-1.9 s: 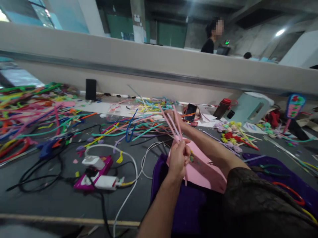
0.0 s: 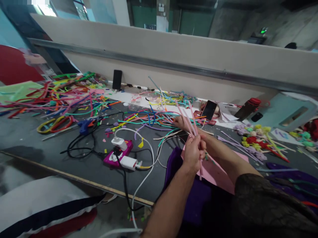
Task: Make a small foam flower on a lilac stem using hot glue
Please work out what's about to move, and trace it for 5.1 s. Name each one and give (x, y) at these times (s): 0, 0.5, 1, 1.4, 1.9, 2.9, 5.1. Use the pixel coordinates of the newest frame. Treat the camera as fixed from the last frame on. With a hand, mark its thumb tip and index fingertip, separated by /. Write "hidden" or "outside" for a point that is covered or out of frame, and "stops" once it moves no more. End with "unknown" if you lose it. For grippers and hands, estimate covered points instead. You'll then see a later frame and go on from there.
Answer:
bunch of pink pipe cleaners: (192, 132) (193, 131) (192, 131) (183, 130) (180, 129) (181, 128) (201, 130)
left hand: (201, 135)/(205, 137) (202, 136)/(205, 138) (200, 134)/(202, 136) (188, 131)/(191, 132) (187, 132)/(189, 131) (186, 128)/(188, 130) (206, 137)/(210, 139)
right hand: (176, 122)/(178, 125) (183, 123)/(182, 123) (192, 112)/(189, 111) (196, 111)/(193, 107) (197, 111)/(195, 108) (183, 131)/(177, 126) (181, 125)/(181, 123)

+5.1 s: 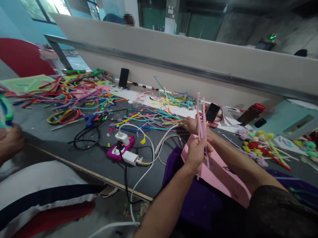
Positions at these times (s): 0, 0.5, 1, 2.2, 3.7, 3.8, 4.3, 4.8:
bunch of pink pipe cleaners: (202, 131) (196, 132) (187, 130) (192, 132) (201, 141) (201, 142) (198, 139) (201, 139)
pale lilac pipe cleaners: (239, 149) (239, 149) (239, 149) (225, 109) (212, 140) (217, 137) (211, 136) (215, 136)
left hand: (207, 138)/(211, 140) (202, 135)/(205, 137) (192, 131)/(195, 132) (199, 133)/(202, 133) (207, 143)/(210, 141) (208, 144)/(210, 141) (209, 144)/(209, 138) (206, 140)/(209, 136)

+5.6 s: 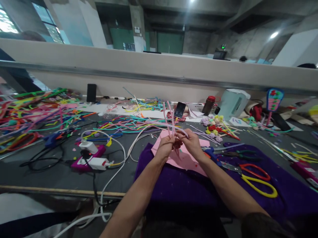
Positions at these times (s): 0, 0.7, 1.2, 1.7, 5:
bunch of pink pipe cleaners: (170, 131) (173, 138) (149, 129) (152, 128) hidden
pale lilac pipe cleaners: (182, 132) (200, 122) (199, 134) (193, 134) (137, 131)
left hand: (179, 138)/(180, 140) (181, 139)/(182, 137) (156, 128)/(156, 127) (156, 128)/(164, 129) (139, 128)/(148, 130)
right hand: (180, 135)/(176, 134) (195, 123)/(193, 124) (201, 121)/(199, 122) (191, 130)/(190, 130) unknown

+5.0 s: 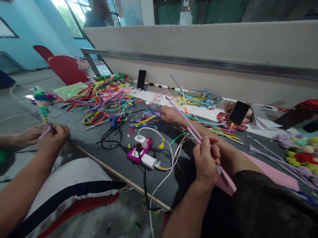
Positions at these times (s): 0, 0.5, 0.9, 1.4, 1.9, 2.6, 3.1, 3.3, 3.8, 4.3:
pale lilac pipe cleaners: (200, 139) (201, 141) (208, 139) (227, 139) (246, 146) (276, 180) (270, 181) (274, 180) (277, 178) (268, 179)
bent purple pipe cleaner: hidden (199, 79) (257, 64) (247, 130) (273, 156) (296, 188) (292, 197) (289, 194) (296, 198) (287, 190)
blue pipe cleaner: hidden (201, 79) (242, 66) (274, 126) hidden hidden hidden hidden hidden hidden
left hand: (206, 138)/(216, 142) (206, 135)/(212, 140) (216, 139)/(222, 143) (239, 133)/(240, 135) (263, 138)/(266, 137) (298, 173)/(298, 169) (281, 166)/(290, 166) (300, 180)/(302, 177) (307, 189)/(309, 185) (284, 171)/(287, 173)

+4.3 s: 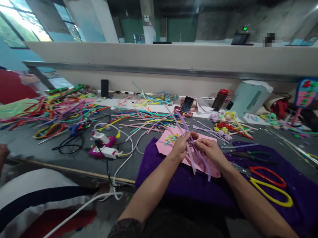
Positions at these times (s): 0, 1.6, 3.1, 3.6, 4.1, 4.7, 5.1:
pale lilac pipe cleaners: (186, 141) hidden (178, 141) (180, 145) (182, 148) (185, 152) (184, 151)
bent purple pipe cleaner: (194, 143) hidden (182, 144) (183, 149) (185, 152) (187, 156) (185, 156)
right hand: (195, 143)/(196, 149) (125, 113)/(127, 112) (158, 112)/(160, 113) (146, 118)/(147, 119) (142, 109)/(143, 109) (154, 130)/(159, 130) (155, 131)/(155, 132)

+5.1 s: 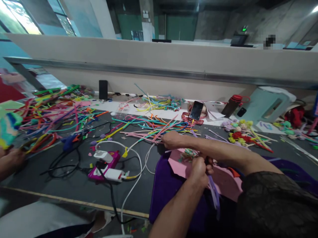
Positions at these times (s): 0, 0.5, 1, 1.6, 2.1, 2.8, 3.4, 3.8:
pale lilac pipe cleaners: (208, 173) (205, 161) (204, 164) (211, 164) (197, 154) (186, 149) (186, 149) (189, 152)
bent purple pipe cleaner: (212, 180) (209, 170) (207, 170) (215, 166) (200, 154) (190, 152) (190, 152) (193, 155)
left hand: (209, 153)/(209, 158) (207, 148)/(209, 150) (203, 147)/(207, 149) (221, 156)/(224, 159) (205, 145)/(209, 145) (194, 144)/(196, 143) (194, 144)/(196, 143) (197, 145)/(200, 145)
right hand: (167, 143)/(167, 143) (172, 131)/(170, 128) (181, 122)/(179, 117) (219, 150)/(217, 153) (232, 142)/(223, 143) (209, 170)/(208, 168) (209, 161)/(206, 158) (207, 162)/(202, 159)

